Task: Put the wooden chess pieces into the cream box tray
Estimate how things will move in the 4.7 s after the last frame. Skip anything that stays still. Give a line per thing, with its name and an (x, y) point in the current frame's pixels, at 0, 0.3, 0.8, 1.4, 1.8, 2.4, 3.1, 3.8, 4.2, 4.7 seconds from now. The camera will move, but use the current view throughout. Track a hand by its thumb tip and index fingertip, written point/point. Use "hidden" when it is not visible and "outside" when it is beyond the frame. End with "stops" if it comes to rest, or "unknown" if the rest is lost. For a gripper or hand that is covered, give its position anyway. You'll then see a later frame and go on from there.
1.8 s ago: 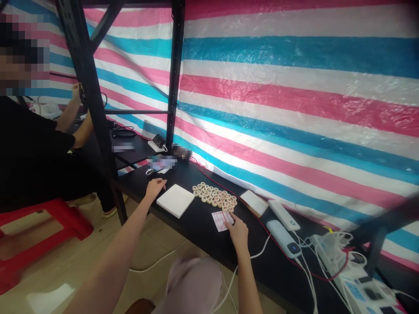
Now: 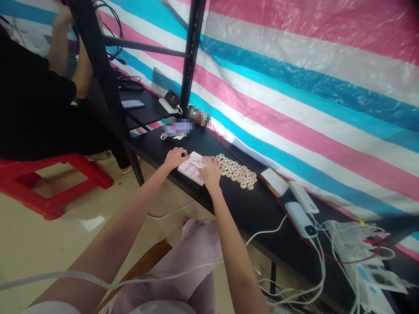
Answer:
cream box tray: (194, 168) (194, 168) (194, 168) (212, 188) (231, 192) stops
folded red-grid chessboard sheet: (195, 168) (194, 167) (194, 169) (212, 189) (231, 194) stops
round wooden chess piece: hidden hidden hidden hidden hidden hidden hidden (256, 181) (226, 178) (224, 178)
left hand: (189, 155)/(186, 159) (190, 155)/(186, 158) (190, 157)/(187, 157) (206, 181)/(206, 167) (226, 185)/(225, 175) (222, 180)/(224, 175) (221, 177)/(222, 176) stops
right hand: (202, 166)/(202, 160) (201, 167)/(199, 167) (198, 168)/(197, 162) (215, 187)/(213, 179) (248, 182)/(242, 178) (249, 184)/(246, 180) (245, 186)/(244, 184) (251, 183)/(253, 180) (223, 179)/(227, 177) (224, 180)/(223, 179)

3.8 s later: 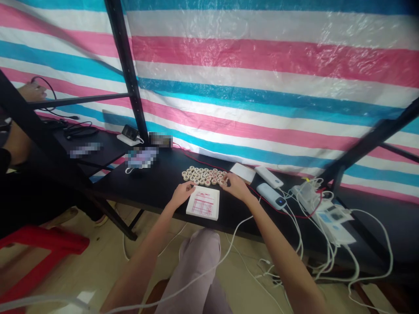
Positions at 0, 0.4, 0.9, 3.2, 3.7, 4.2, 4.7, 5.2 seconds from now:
round wooden chess piece: (224, 181) (199, 189) stops
round wooden chess piece: hidden hidden hidden hidden hidden hidden (225, 188) (209, 189)
right hand: (222, 184)/(222, 181) (198, 191)/(200, 188) (198, 192)/(198, 190) unknown

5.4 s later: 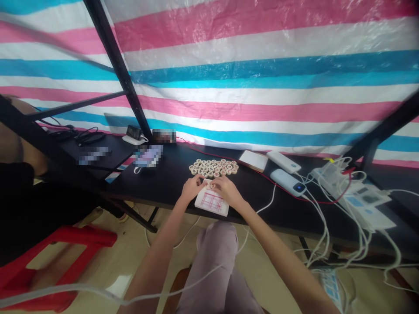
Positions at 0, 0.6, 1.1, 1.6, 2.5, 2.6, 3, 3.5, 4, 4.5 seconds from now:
round wooden chess piece: hidden hidden hidden (223, 174) (217, 184) stops
right hand: (213, 187)/(210, 185) (213, 188)/(215, 187) (211, 186)/(215, 185) (225, 176)/(225, 175) (218, 189)/(222, 190) (218, 189)/(221, 190) (218, 186)/(220, 188) (222, 177)/(219, 179) (221, 175)/(224, 176) (230, 178)/(228, 177)

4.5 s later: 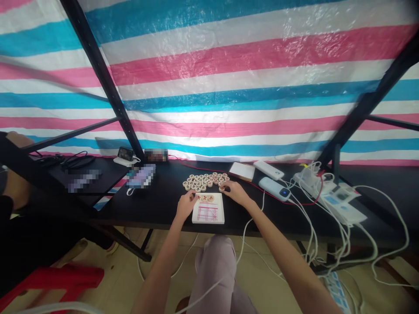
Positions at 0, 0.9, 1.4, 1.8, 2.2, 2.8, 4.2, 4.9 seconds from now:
round wooden chess piece: (222, 188) (218, 198) stops
round wooden chess piece: hidden hidden hidden (222, 182) (225, 189) (199, 204) stops
right hand: (223, 191)/(221, 190) (215, 201)/(219, 203) (220, 196)/(218, 201) (225, 183)/(220, 183) (226, 192)/(224, 193) (199, 205)/(197, 207) (206, 207)/(203, 208) (211, 184)/(207, 183)

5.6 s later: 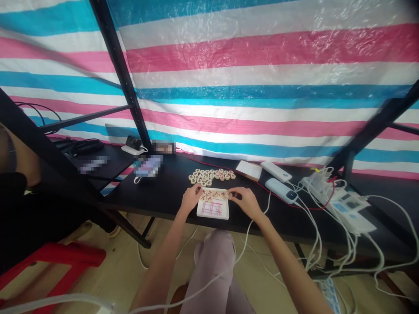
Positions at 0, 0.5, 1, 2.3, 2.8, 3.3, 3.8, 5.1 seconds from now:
round wooden chess piece: (227, 194) (215, 198) stops
round wooden chess piece: hidden hidden (223, 179) (220, 200) stops
round wooden chess piece: hidden hidden hidden (227, 177) (230, 194) (202, 201) stops
right hand: (229, 196)/(227, 194) (216, 201)/(216, 203) (225, 183)/(222, 182) (226, 180)/(226, 177) (231, 195)/(230, 193) (201, 207)/(203, 209) (214, 192)/(210, 189) (208, 205)/(209, 209)

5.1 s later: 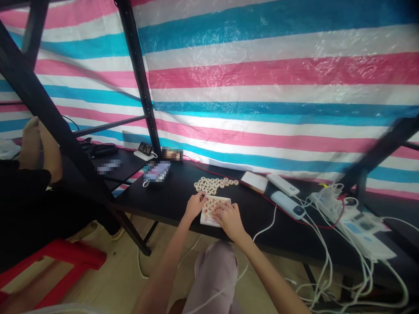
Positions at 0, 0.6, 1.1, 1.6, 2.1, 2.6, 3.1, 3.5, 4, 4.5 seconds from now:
round wooden chess piece: hidden (225, 185) (240, 205) (219, 214) stops
round wooden chess piece: hidden hidden hidden hidden (224, 183) (235, 195) (230, 212) (227, 215) (225, 215) hidden
right hand: (213, 214)/(213, 217) (229, 187)/(224, 182) (240, 206)/(238, 207) (218, 215)/(220, 218) (226, 190)/(221, 184) (235, 197)/(236, 198) (229, 212)/(226, 207) (227, 215)/(227, 216) (225, 215)/(226, 216) (222, 219)/(220, 215)

